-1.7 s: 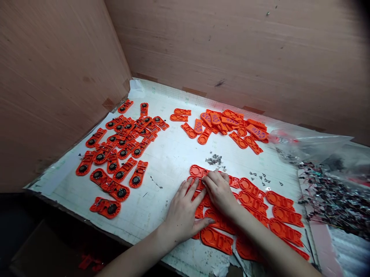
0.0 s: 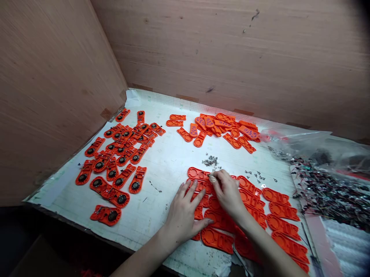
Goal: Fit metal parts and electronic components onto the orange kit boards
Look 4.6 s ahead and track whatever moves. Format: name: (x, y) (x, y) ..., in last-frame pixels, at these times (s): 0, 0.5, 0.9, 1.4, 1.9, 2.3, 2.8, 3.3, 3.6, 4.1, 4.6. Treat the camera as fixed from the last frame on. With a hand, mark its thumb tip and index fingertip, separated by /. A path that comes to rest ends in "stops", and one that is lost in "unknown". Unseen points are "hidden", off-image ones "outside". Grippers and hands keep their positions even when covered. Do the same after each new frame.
small metal contact clip: hidden hidden hidden hidden (220, 177) (211, 205) (213, 202) (205, 209) (200, 192) hidden hidden
left hand: (211, 222)/(206, 191) (211, 224)/(205, 190) (210, 223)/(205, 189) (217, 216)/(204, 182) (209, 202)/(207, 183) (209, 208)/(207, 208) (205, 207)/(203, 208) (200, 220)/(208, 210) (210, 238)/(204, 205) (209, 239)/(204, 205) (209, 242)/(203, 204)
right hand: (212, 179)/(209, 181) (203, 179)/(204, 185) (209, 189)/(203, 182) (228, 170)/(224, 169) (224, 178)/(223, 181) (219, 207)/(217, 206) (219, 207)/(216, 204) (210, 206)/(210, 211) (203, 191)/(201, 194) (203, 193)/(203, 199) (200, 197)/(199, 201)

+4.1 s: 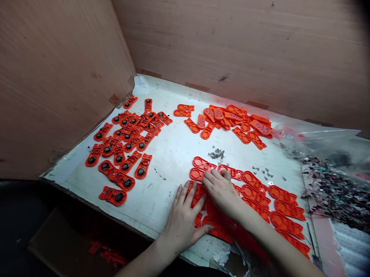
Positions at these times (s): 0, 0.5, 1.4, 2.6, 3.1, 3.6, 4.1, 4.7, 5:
small metal contact clip: hidden hidden (229, 163) (208, 219) (196, 194) hidden hidden hidden hidden
small metal contact clip: hidden hidden hidden hidden hidden hidden hidden (223, 154) (203, 216)
left hand: (210, 227)/(207, 195) (210, 230)/(206, 194) (208, 226)/(208, 195) (205, 223)/(206, 220) (203, 235)/(199, 205) (202, 236)/(198, 206) (201, 233)/(199, 207) (199, 227)/(195, 200) (199, 227)/(200, 215)
right hand: (207, 184)/(206, 190) (204, 187)/(202, 191) (231, 170)/(227, 166) (215, 222)/(213, 220) (200, 194)/(198, 198) (198, 200)/(195, 202) (203, 210)/(195, 200) (228, 155)/(228, 156) (212, 219)/(213, 223)

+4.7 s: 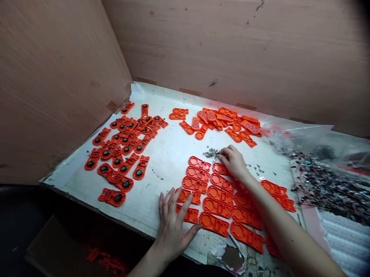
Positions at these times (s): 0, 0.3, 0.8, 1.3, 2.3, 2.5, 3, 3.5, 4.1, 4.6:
small metal contact clip: (217, 154) (198, 211) (193, 221) (191, 211) hidden hidden hidden hidden hidden hidden
small metal contact clip: hidden hidden hidden hidden hidden (201, 234) (210, 236) (230, 222) (224, 225) (224, 225)
left hand: (195, 223)/(191, 197) (195, 221)/(196, 210) (196, 231)/(197, 232) (194, 246)/(193, 222) (194, 246)/(192, 220) (196, 244)/(191, 215) (200, 236)/(203, 233) (232, 266)/(230, 234) (227, 260)/(227, 234) unknown
right hand: (221, 155)/(221, 156) (206, 212)/(207, 216) (200, 221)/(198, 227) (194, 212)/(192, 214) (206, 224)/(200, 215) (213, 239)/(209, 236) (215, 240)/(210, 236) (235, 227)/(230, 224) (230, 227)/(225, 225) (229, 227)/(224, 226)

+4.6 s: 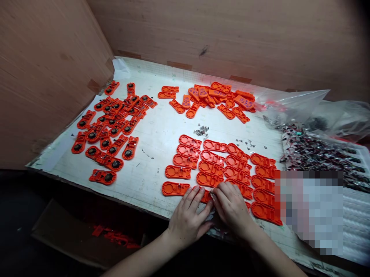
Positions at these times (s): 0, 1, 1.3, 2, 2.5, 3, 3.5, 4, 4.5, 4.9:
small metal contact clip: hidden hidden hidden hidden (209, 125) (222, 159) (219, 174) (212, 176) (216, 178) (215, 174)
right hand: (215, 195)/(211, 195) (214, 194)/(210, 196) (218, 197)/(213, 196) (236, 165)/(231, 158) (211, 125)/(212, 126) (224, 160)/(224, 163) (224, 177)/(221, 178) (216, 178)/(214, 182) (220, 181)/(217, 180) (219, 175)/(216, 178)

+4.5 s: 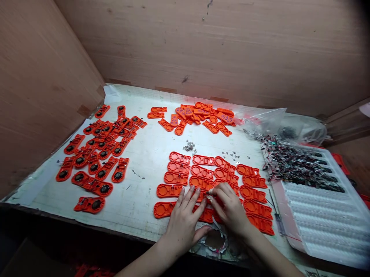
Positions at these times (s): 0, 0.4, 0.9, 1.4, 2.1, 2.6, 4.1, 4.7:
small metal contact clip: (207, 194) (206, 190) (207, 189) (206, 190) (209, 190) (213, 199) (209, 190) (205, 190)
left hand: (209, 227)/(208, 200) (208, 228)/(208, 199) (210, 228)/(208, 200) (209, 227)/(208, 200) (211, 225)/(209, 200) (213, 203)/(214, 204) (210, 225)/(208, 200) (205, 227)/(207, 199)
right hand: (211, 196)/(208, 195) (209, 191)/(208, 193) (209, 190)/(208, 192) (210, 191)/(208, 194) (211, 190)/(211, 194) (217, 198)/(214, 198) (213, 193)/(210, 191) (207, 190)/(207, 193)

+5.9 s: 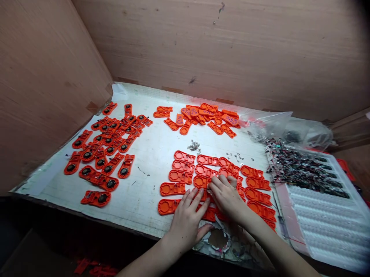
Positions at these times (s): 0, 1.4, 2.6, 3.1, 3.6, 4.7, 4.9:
small metal contact clip: hidden hidden hidden (200, 147) (215, 184) (215, 177) (211, 178)
left hand: (212, 226)/(211, 198) (209, 226)/(211, 199) (201, 171)/(200, 160) (199, 148)/(200, 150) (219, 186)/(218, 191) (214, 194)/(213, 185) (219, 212)/(215, 185)
right hand: (213, 189)/(211, 192) (214, 194)/(209, 193) (210, 154)/(209, 156) (221, 154)/(219, 157) (223, 189)/(214, 185) (220, 180)/(216, 181) (215, 179)/(211, 180)

